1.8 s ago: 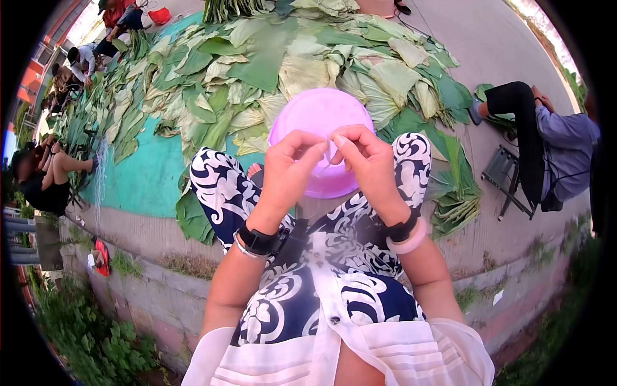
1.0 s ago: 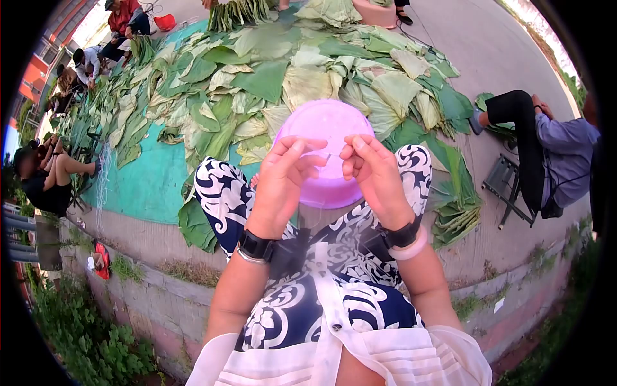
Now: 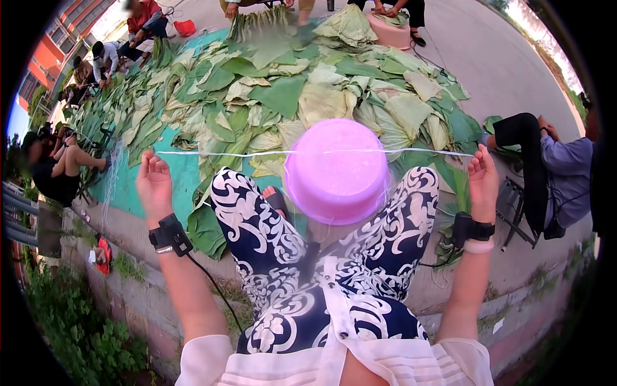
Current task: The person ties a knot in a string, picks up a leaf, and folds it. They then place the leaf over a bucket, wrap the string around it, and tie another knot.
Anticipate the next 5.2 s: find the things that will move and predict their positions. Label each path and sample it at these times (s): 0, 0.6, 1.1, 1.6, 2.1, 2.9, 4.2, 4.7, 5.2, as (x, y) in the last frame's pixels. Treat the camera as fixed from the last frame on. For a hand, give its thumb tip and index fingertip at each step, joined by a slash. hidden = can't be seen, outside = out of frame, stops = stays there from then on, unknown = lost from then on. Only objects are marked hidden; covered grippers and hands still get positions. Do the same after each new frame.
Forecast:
white plastic string: (323, 152) (191, 160) (377, 171) (312, 138) (309, 150) (320, 180) (319, 167) (319, 159) (319, 161)
left hand: (143, 158)/(145, 153) (117, 166)/(119, 160) (229, 110)/(238, 97) (296, 129)/(310, 117) (301, 146)/(313, 134) (315, 164)/(323, 165) (316, 169)/(320, 175) (309, 163)/(314, 159) (311, 169)/(315, 166)
right hand: (486, 151)/(480, 145) (518, 173)/(516, 169) (441, 133)/(433, 125) (326, 144)/(321, 135) (315, 151)/(313, 144) (322, 152)/(319, 153) (334, 166)/(328, 159) (339, 158)/(327, 157) (325, 172)/(320, 166)

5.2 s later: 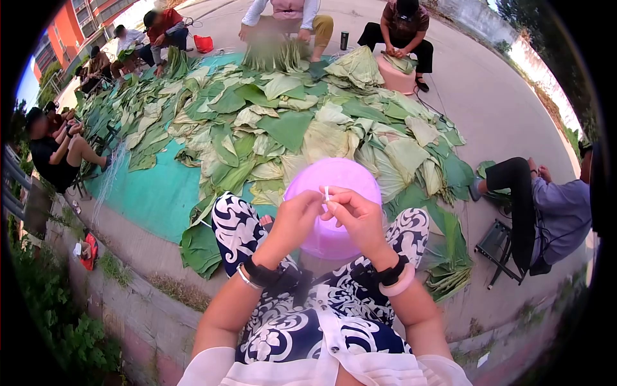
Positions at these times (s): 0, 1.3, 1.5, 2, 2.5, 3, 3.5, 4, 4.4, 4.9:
white plastic string: (327, 196) (317, 225) (314, 225) (306, 221) (318, 222) (314, 225) (309, 226) stops
left hand: (319, 202)/(322, 200) (314, 226)/(314, 236) (312, 224)/(312, 234) (307, 220)/(308, 227) (315, 227)/(314, 227) (310, 225)/(313, 226) (307, 220)/(312, 224) (308, 227)/(309, 227) stops
right hand: (333, 206)/(328, 200) (327, 240)/(328, 236) (327, 239)/(327, 234) (316, 234)/(314, 226) (319, 225)/(318, 214) (317, 227)/(314, 220) (314, 227)/(310, 221) stops

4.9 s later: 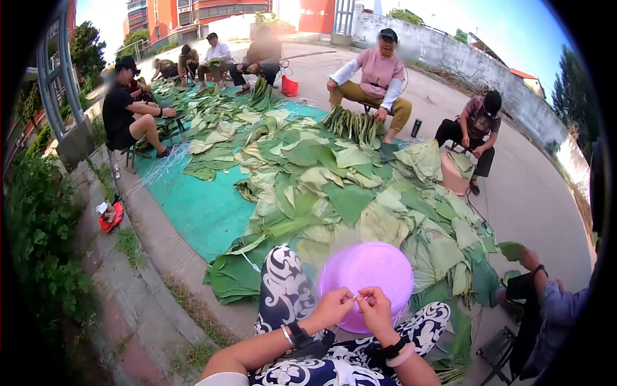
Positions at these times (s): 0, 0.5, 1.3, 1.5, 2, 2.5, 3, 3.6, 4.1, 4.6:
white plastic string: (356, 297) (359, 297) (365, 292) (365, 292) (367, 288) (367, 287) (369, 282) (368, 289) (370, 292) (373, 295)
left hand: (353, 301)/(352, 299) (356, 299)/(354, 299) (361, 297)/(359, 296) (362, 295)/(362, 294) (365, 289)/(365, 290) (363, 290)/(362, 290) (363, 283)/(364, 283) (364, 290)/(364, 289) (366, 293)/(367, 292) (368, 298)/(370, 296)
right hand: (359, 298)/(362, 293) (361, 299)/(364, 293) (368, 294)/(370, 288) (369, 293)/(370, 287) (369, 291)/(370, 286) (371, 287)/(372, 283) (378, 284)/(380, 281) (374, 290)/(375, 287) (374, 294)/(377, 292) (379, 296)/(377, 296)

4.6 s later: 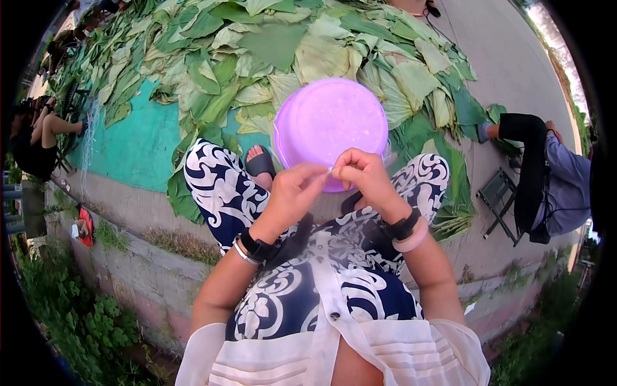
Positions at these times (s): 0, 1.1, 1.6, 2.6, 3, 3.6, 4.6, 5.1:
white plastic string: (330, 171) (347, 189) (332, 163) (328, 140) (347, 138) (384, 93) (358, 116) (374, 103)
left hand: (324, 179)/(325, 173) (321, 186)/(324, 186) (319, 172)/(322, 172) (291, 148)/(297, 148) (294, 152)/(296, 152) (321, 142)/(323, 145) (328, 135)/(326, 133) (367, 124)/(367, 118)
right hand: (338, 171)/(336, 172) (363, 150)/(368, 147) (336, 167)/(333, 162) (375, 142)/(365, 148) (416, 125)/(405, 133) (467, 42)/(446, 33) (414, 71)/(402, 78) (414, 69)/(403, 76)

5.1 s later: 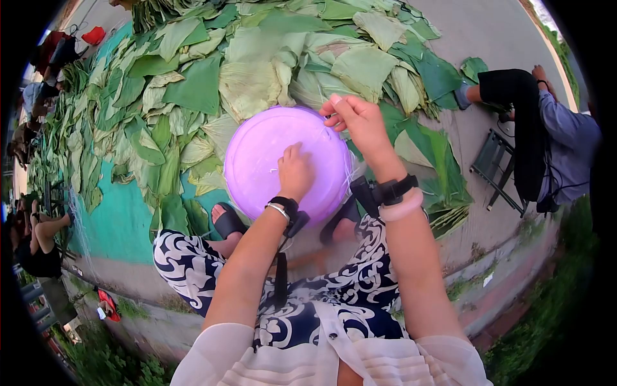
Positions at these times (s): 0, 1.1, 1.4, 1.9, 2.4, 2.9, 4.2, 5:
white plastic string: (313, 130) (265, 150) (269, 163) (264, 174) stops
brownish-green lotus leaf: (413, 159) (413, 159) (413, 159) (413, 159) (413, 159) (411, 182) (427, 136) (212, 133)
left hand: (310, 164)/(309, 155) (312, 202)/(310, 198) (308, 197)/(302, 195) (176, 191)/(168, 176) (156, 241)/(139, 225) (165, 239)/(148, 224) (188, 252)/(163, 230) (242, 187)/(220, 173)
right hand: (335, 98)/(325, 109) (355, 95)/(349, 104) (368, 92)/(362, 103) (427, 101)/(415, 111) (453, 189)/(456, 188) (437, 194)/(442, 193) (473, 154)/(465, 155) (451, 180)/(445, 178)

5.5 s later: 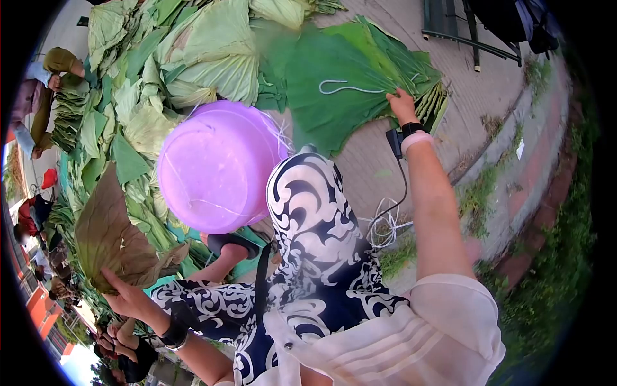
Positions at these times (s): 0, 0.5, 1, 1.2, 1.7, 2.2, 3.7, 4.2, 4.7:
brownish-green lotus leaf: (116, 236) (117, 240) (118, 246) (119, 251) (125, 253) (135, 270) (126, 281) stops
green lotus leaf: (333, 95) (328, 92) (324, 90) (321, 85) (271, 81) (114, 252) (167, 190) (194, 181) (192, 187)
left hand: (103, 270)/(100, 269) (106, 275)/(102, 274) (113, 290)/(110, 289) (113, 297)/(112, 294) (112, 306)/(111, 297) (137, 313)/(116, 285) (121, 322)/(116, 320) (119, 317)/(114, 314) (119, 313)/(112, 310)
right hand: (388, 92)/(397, 88) (382, 99)/(390, 94) (374, 102)/(379, 105) (367, 95)/(370, 98) (325, 44)/(327, 45) (139, 333)/(125, 303) (223, 231)/(221, 228) (236, 226)/(236, 223) (238, 241)/(241, 238)

